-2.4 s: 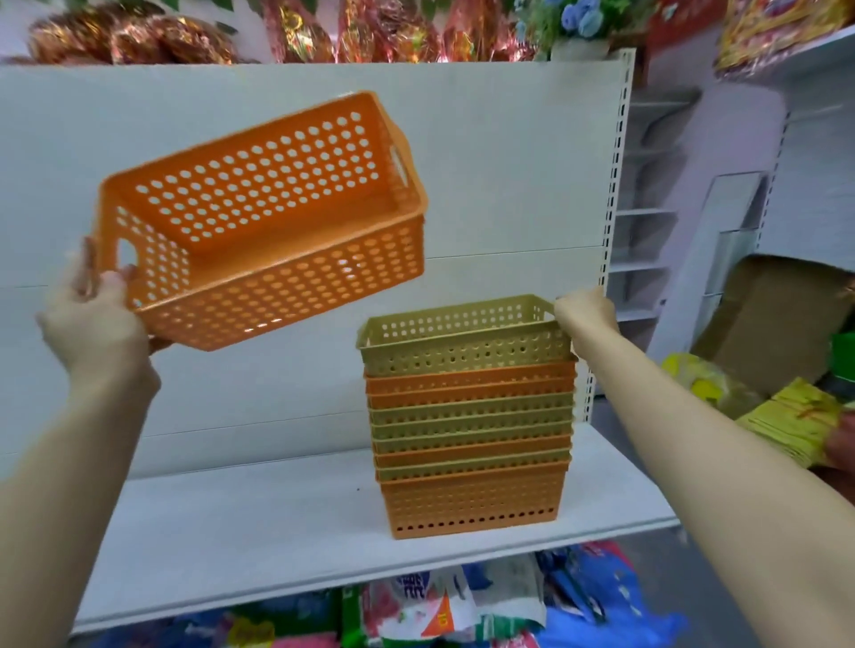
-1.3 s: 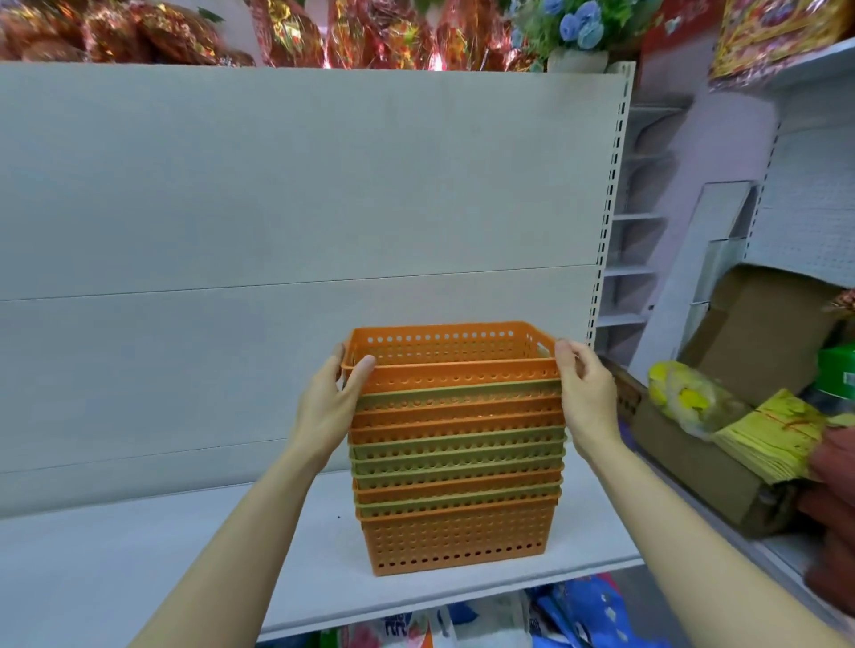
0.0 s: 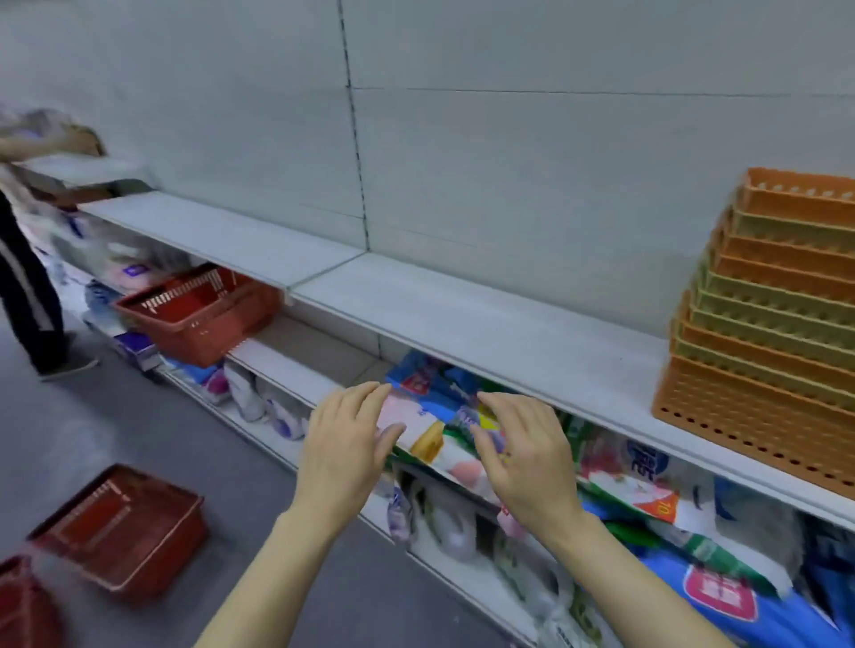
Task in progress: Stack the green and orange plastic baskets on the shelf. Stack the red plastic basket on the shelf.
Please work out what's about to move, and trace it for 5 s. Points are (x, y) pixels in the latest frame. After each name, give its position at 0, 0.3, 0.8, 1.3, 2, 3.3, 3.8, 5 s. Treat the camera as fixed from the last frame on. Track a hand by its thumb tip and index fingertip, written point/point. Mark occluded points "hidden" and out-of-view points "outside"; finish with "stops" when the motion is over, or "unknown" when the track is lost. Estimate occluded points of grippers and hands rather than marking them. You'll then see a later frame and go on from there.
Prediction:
red shopping basket with black handles: (124, 529) (124, 529) (124, 529) (124, 529) (124, 529) (147, 504) (126, 445) (231, 220)
left hand: (399, 423)/(383, 394) (239, 489)/(231, 464) (53, 583)/(40, 556) (4, 545)/outside (27, 532)/(31, 535) (72, 523)/(60, 506) (41, 466)/(34, 435) (175, 216)/(163, 170)
right hand: (478, 420)/(485, 396) (316, 472)/(326, 450) (120, 529)/(138, 509) (93, 494)/(102, 482) (118, 517)/(129, 522) (204, 484)/(220, 472) (199, 431)/(217, 417) (398, 247)/(415, 215)

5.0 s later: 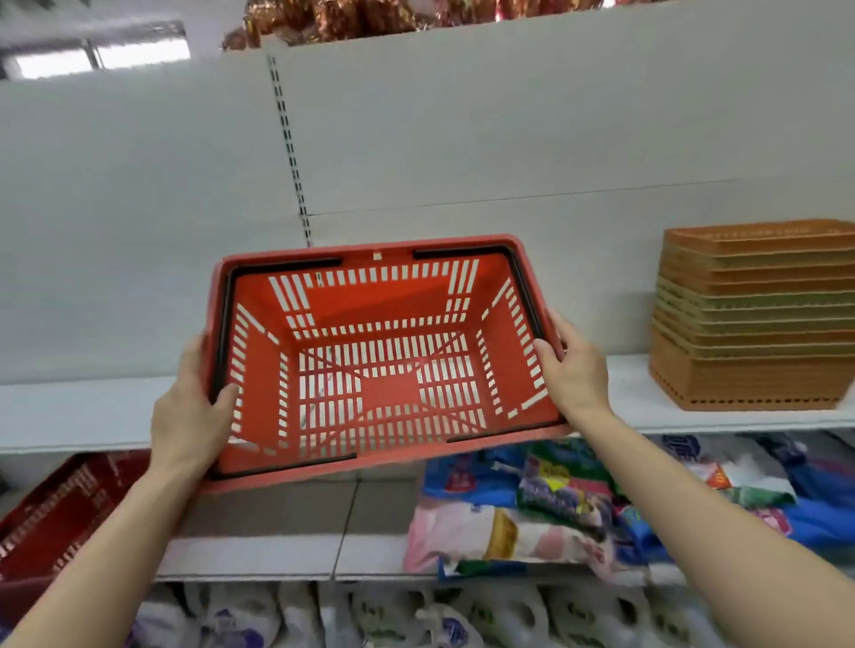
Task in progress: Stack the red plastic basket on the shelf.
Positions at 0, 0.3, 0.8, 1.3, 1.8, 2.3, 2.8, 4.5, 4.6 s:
red shopping basket with black handles: (383, 363) (530, 320) (558, 312) (576, 281) (107, 525) stops
left hand: (235, 388)/(205, 337) (379, 338)/(367, 305) (412, 325)/(406, 311) (413, 295)/(390, 280) (322, 378)/(297, 355) outside outside unknown
right hand: (538, 338)/(539, 307) (619, 314)/(612, 302) (623, 305)/(635, 306) (605, 275)/(617, 274) (451, 343)/(466, 319) (180, 602)/(202, 555) outside unknown

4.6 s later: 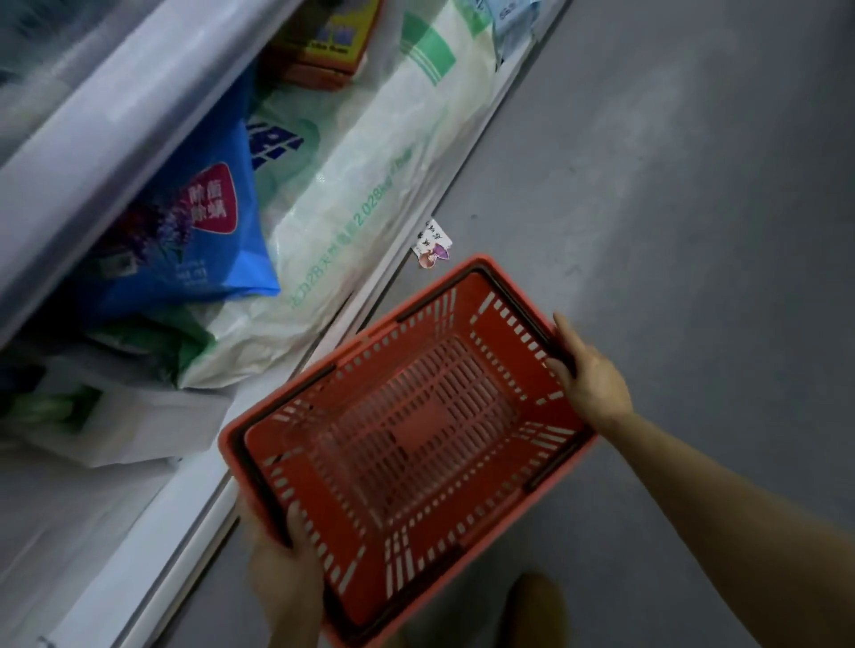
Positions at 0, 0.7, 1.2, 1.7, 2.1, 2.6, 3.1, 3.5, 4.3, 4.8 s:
red shopping basket with black handles: (412, 448) (736, 323) hidden hidden hidden hidden hidden hidden hidden hidden
left hand: (302, 499)/(249, 477) (487, 259)/(433, 170) outside unknown
right hand: (548, 360)/(556, 313) outside unknown

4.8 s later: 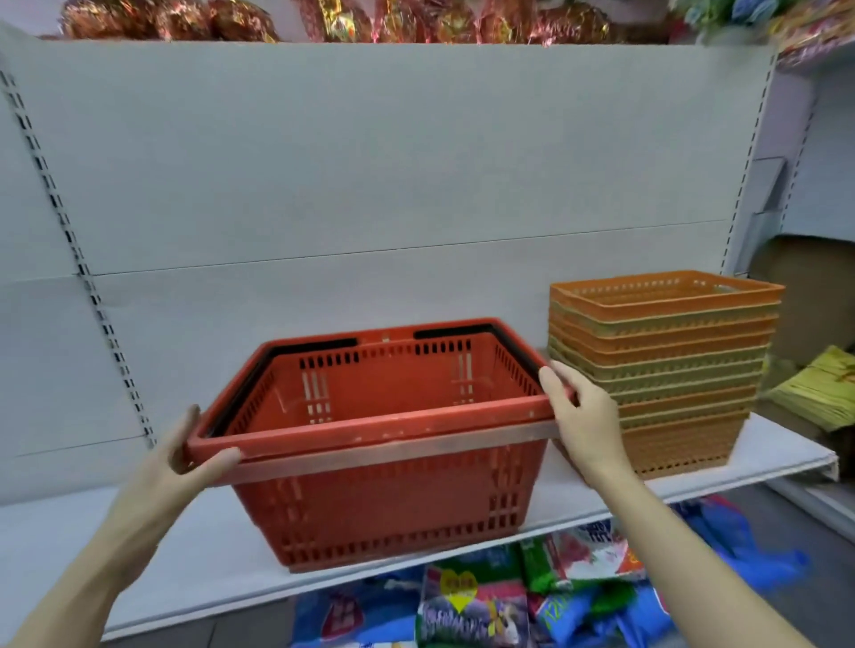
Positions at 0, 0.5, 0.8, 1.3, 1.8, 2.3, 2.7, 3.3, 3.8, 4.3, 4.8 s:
red shopping basket with black handles: (381, 401) (411, 385) (411, 401) stops
left hand: (251, 444)/(213, 407) (305, 447)/(238, 396) (213, 514)/(157, 444) outside outside outside outside outside outside unknown
right hand: (544, 371)/(546, 362) (550, 364)/(565, 353) (471, 402)/(499, 372) outside outside outside outside outside outside outside outside

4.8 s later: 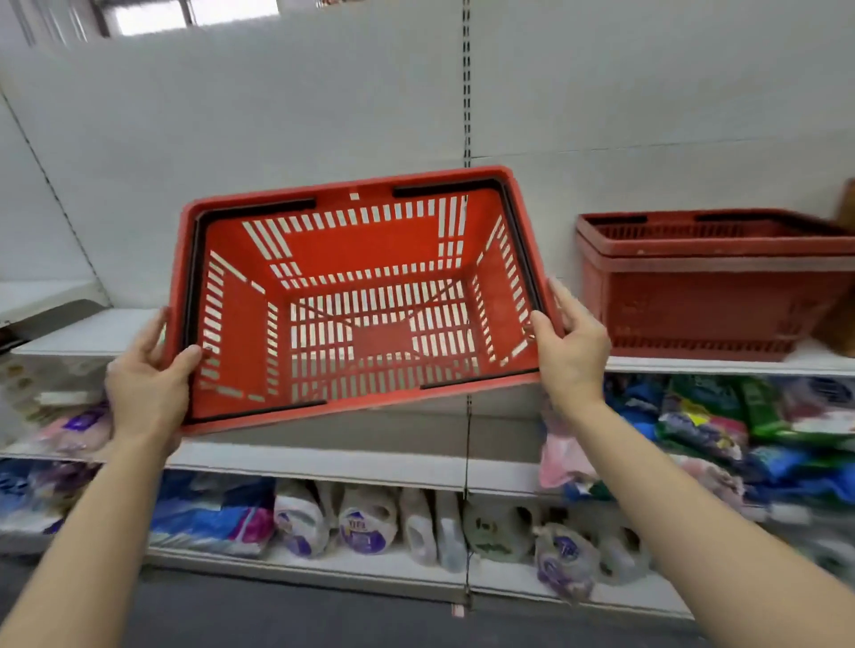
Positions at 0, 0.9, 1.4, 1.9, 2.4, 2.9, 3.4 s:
red shopping basket with black handles: (361, 302) (574, 105) (698, 130) (686, 210) (706, 224) (740, 221) (755, 214)
left hand: (202, 348)/(169, 308) (440, 124)/(417, 83) (593, 120)/(580, 85) (604, 185)/(590, 173) (658, 249)/(614, 228) (685, 245)/(634, 224) (797, 265)/(780, 224)
right hand: (536, 314)/(546, 276) (787, 102)/(822, 61) outside outside (854, 239)/outside outside outside

